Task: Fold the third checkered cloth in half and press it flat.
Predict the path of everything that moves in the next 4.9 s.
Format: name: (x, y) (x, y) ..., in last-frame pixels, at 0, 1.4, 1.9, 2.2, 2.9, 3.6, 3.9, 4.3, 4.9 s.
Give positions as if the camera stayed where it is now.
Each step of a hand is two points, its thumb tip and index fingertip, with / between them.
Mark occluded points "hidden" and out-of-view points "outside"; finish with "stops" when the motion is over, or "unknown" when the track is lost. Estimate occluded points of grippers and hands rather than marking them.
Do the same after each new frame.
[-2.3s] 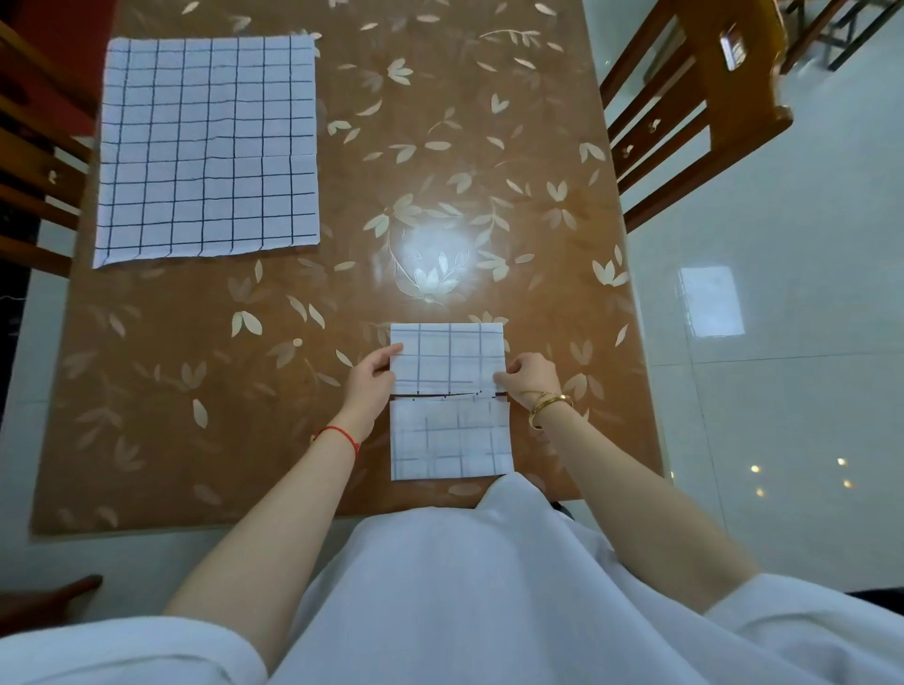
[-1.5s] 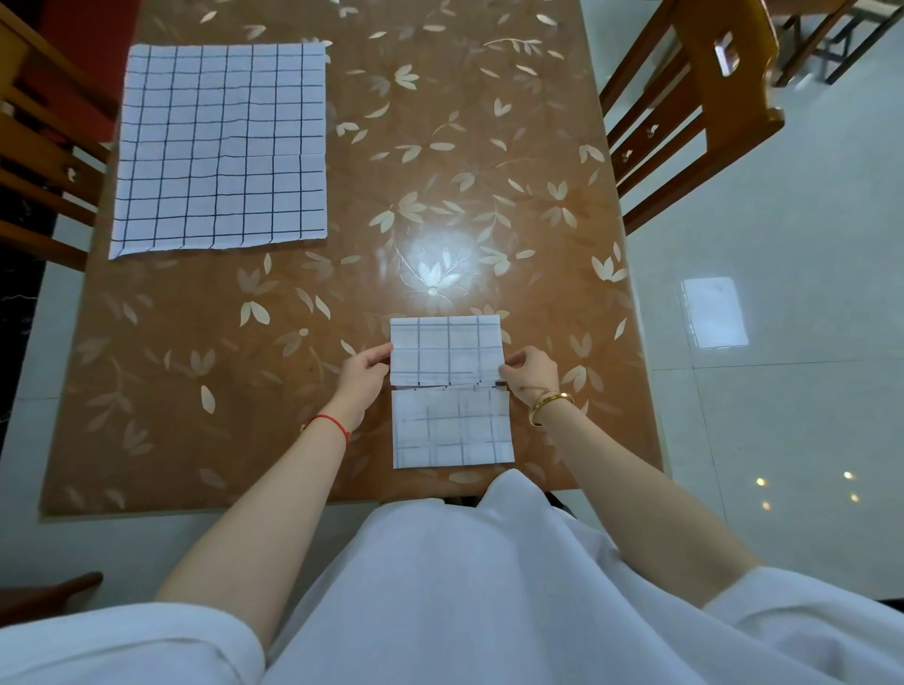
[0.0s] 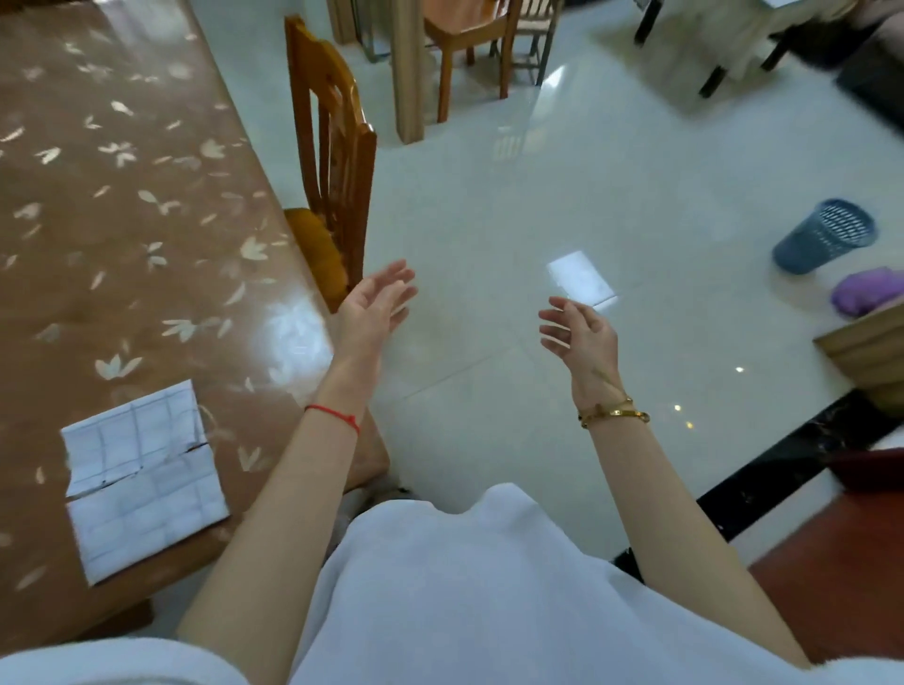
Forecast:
left hand: (401, 286)/(406, 267) outside outside outside outside outside outside outside outside
right hand: (569, 308)/(550, 304) outside/(490, 0) outside outside outside outside outside outside outside

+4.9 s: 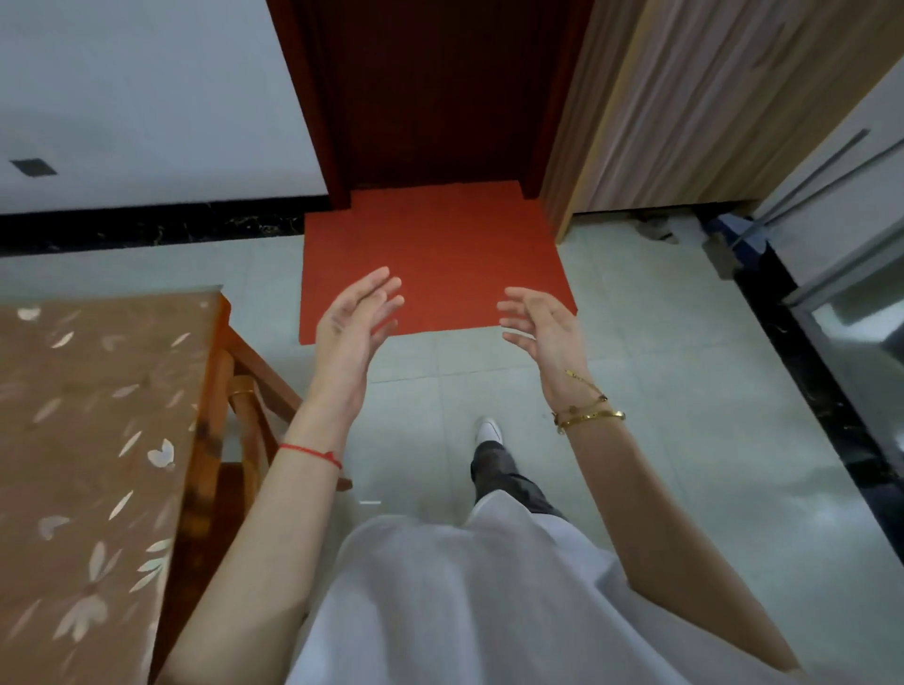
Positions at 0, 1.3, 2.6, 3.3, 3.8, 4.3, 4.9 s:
left hand: (383, 290)/(388, 273) (178, 51)/(175, 40) outside outside outside outside outside
right hand: (528, 299)/(505, 294) (267, 40)/(255, 48) outside outside outside outside outside

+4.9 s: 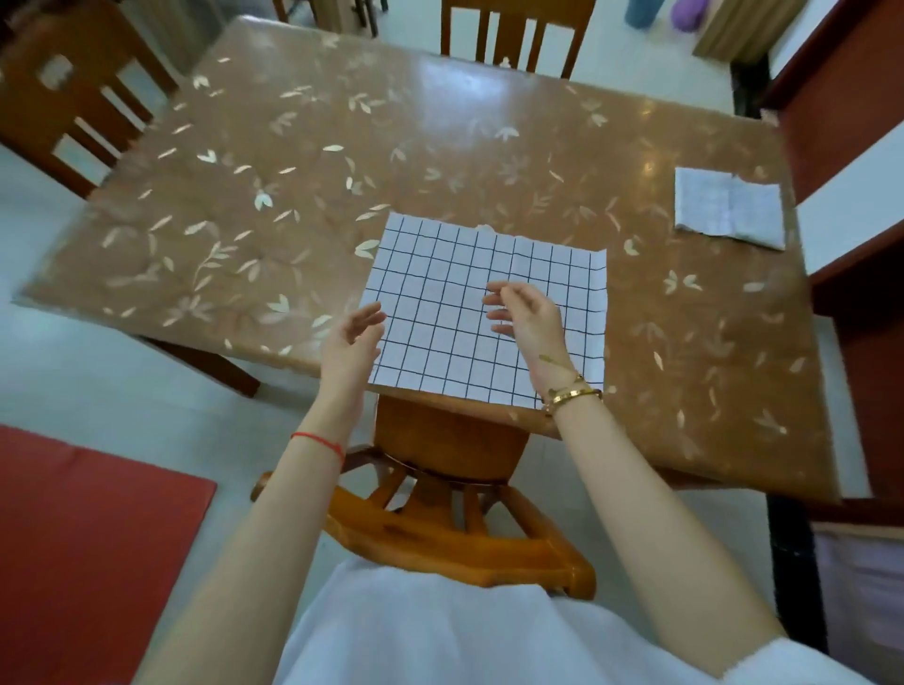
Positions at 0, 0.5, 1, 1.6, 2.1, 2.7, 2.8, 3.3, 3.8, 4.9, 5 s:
white checkered cloth: (487, 311) (487, 311) (487, 311) (491, 311) (452, 275) (478, 213) (487, 209) (523, 217) (503, 270) (495, 305) (494, 308)
left hand: (379, 329)/(377, 307) (351, 311)/(339, 295) (363, 324)/(338, 312) (363, 326)/(354, 328) (332, 251)/(335, 248) (329, 82)/(330, 76) (340, 50)/(335, 37) outside (418, 111)/(413, 112) (410, 318)/(413, 311) (410, 332)/(407, 315)
right hand: (509, 292)/(490, 291) (420, 225)/(414, 230) (390, 216)/(390, 215) (408, 227)/(403, 221) (474, 145)/(477, 163) (656, 92)/(648, 106) (681, 101)/(678, 119) (741, 92)/(742, 105) (651, 157)/(643, 160) (590, 334)/(595, 323) (594, 346)/(605, 335)

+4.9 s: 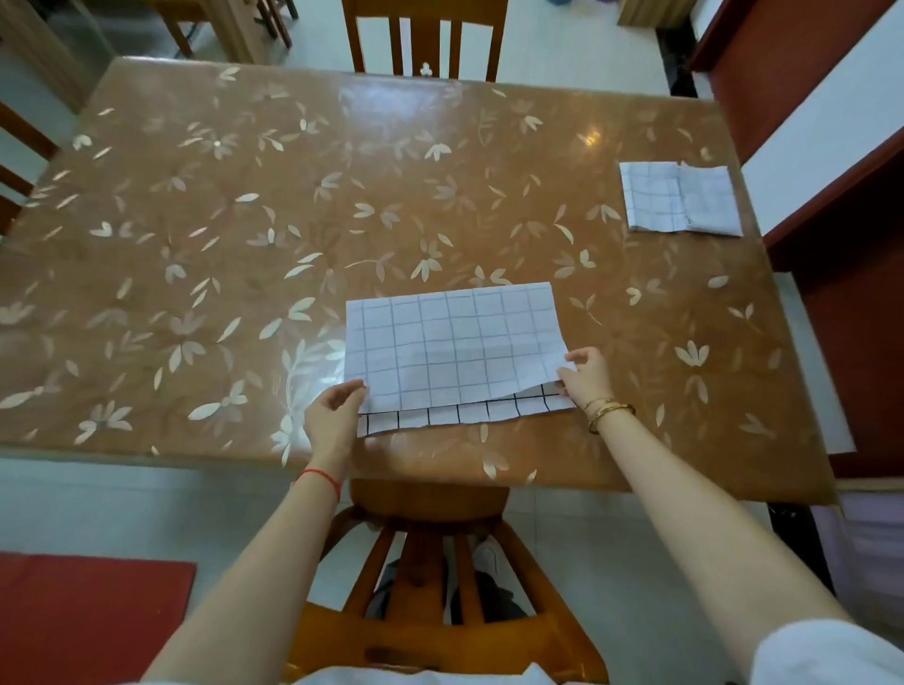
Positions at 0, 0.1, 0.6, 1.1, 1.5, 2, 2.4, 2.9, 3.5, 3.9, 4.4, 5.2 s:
white checkered cloth: (455, 356) (455, 358) (463, 366) (467, 369) (464, 378) (463, 371) (453, 381) (451, 382) (450, 384) (446, 381) (451, 382) (453, 385)
left hand: (361, 396)/(363, 386) (363, 410)/(358, 391) (371, 427)/(359, 401) (387, 418)/(357, 409) (390, 435)/(367, 433) (372, 412)/(364, 438) (359, 410)/(344, 435) (357, 414)/(344, 441) (364, 388)/(349, 359) (365, 354)/(371, 315) stops
right hand: (562, 373)/(566, 361) (568, 383)/(578, 370) (579, 406)/(594, 390) (577, 408)/(592, 417) (572, 413)/(578, 419) (570, 416)/(572, 427) (554, 433)/(564, 445) (562, 436)/(564, 445) (506, 360)/(508, 356) (410, 344)/(408, 316) (397, 345)/(400, 318) (546, 352)/(560, 330)

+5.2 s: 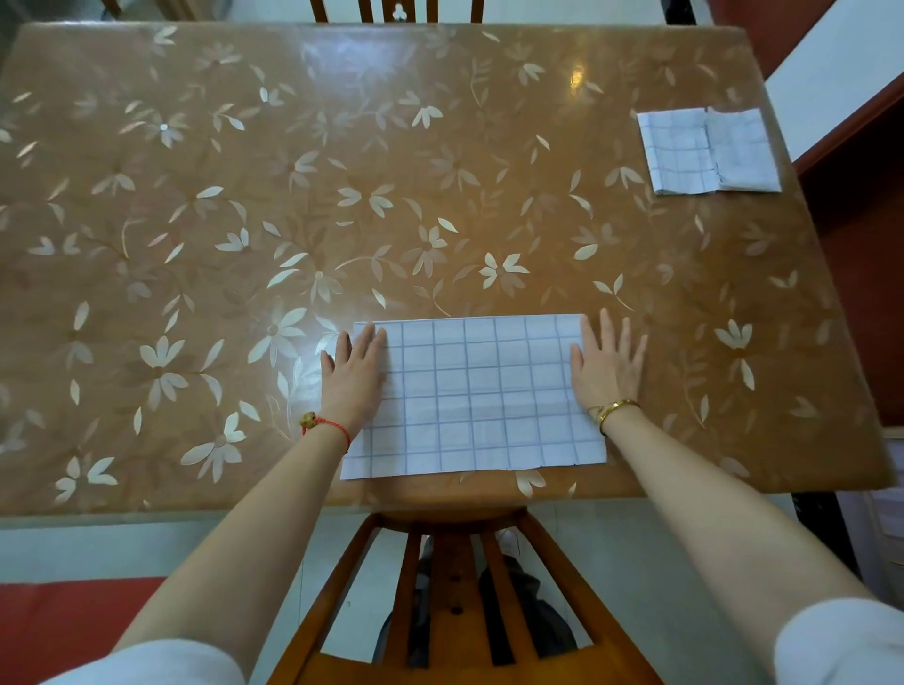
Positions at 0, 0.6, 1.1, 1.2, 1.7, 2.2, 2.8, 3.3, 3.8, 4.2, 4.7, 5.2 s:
white checkered cloth: (475, 394) (473, 394) (476, 395) (478, 395) (474, 395) (477, 395) (481, 393) (522, 394) (526, 398) (547, 395) stops
left hand: (376, 371)/(376, 328) (364, 403)/(340, 394) (377, 410)/(366, 436) (382, 409)/(367, 438) (381, 412)/(350, 420) (378, 406)/(379, 409) (414, 407)/(422, 393) (491, 402)/(477, 401) (482, 415)/(491, 389) (482, 439)/(488, 410) (493, 453)/(496, 413) (500, 458)/(499, 417)
right hand: (576, 348)/(588, 320) (478, 380)/(470, 378) (483, 389)/(469, 379) (482, 389)/(468, 377) (480, 396)/(468, 374) (480, 398)/(469, 374) (476, 360)/(465, 321) (506, 404)/(492, 415) (549, 395)/(551, 407) (590, 386)/(609, 400) (589, 397)/(619, 407) (596, 399)/(621, 421)

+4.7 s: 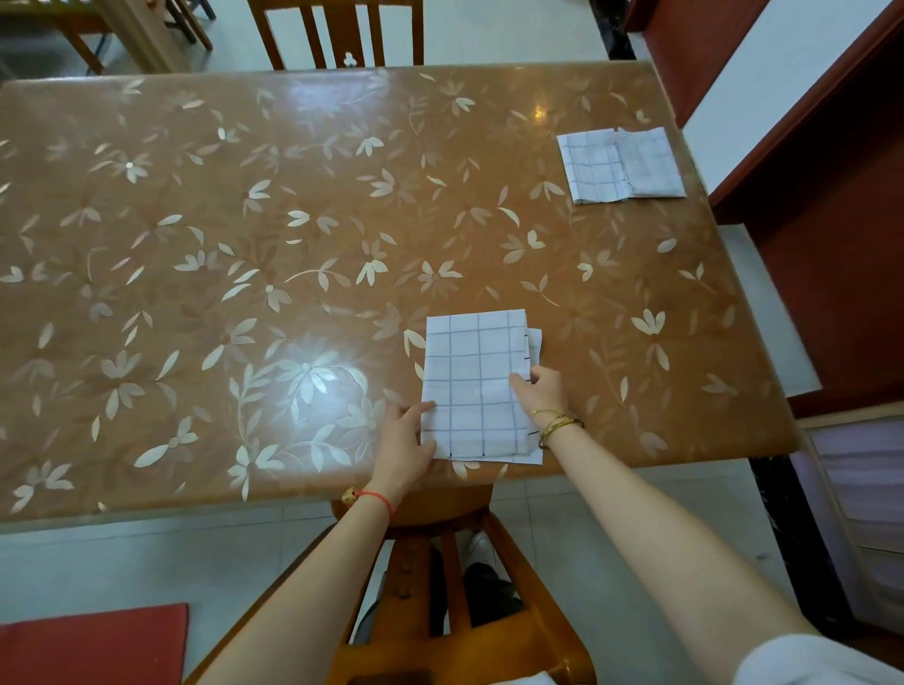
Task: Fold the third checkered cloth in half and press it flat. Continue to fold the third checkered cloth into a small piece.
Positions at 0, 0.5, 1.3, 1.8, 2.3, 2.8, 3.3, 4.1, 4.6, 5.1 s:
white checkered cloth: (480, 386) (482, 385) (453, 376) (427, 386) (399, 382) (405, 396) stops
left hand: (428, 439)/(431, 403) (435, 444)/(435, 407) (422, 407)/(426, 356) (374, 429)/(390, 377) (361, 437)/(388, 387) (419, 455)/(438, 406) (361, 410)/(358, 369) (367, 363)/(371, 328) (357, 328)/(360, 325) (353, 327)/(349, 328)
right hand: (514, 383)/(536, 387) (519, 384)/(538, 400) (492, 315)/(457, 343) (413, 342)/(438, 311) (445, 336)/(411, 358) (455, 360)/(464, 360) (435, 384)/(444, 353) (417, 375)/(416, 334) (415, 374)/(411, 331) (416, 372)/(415, 322)

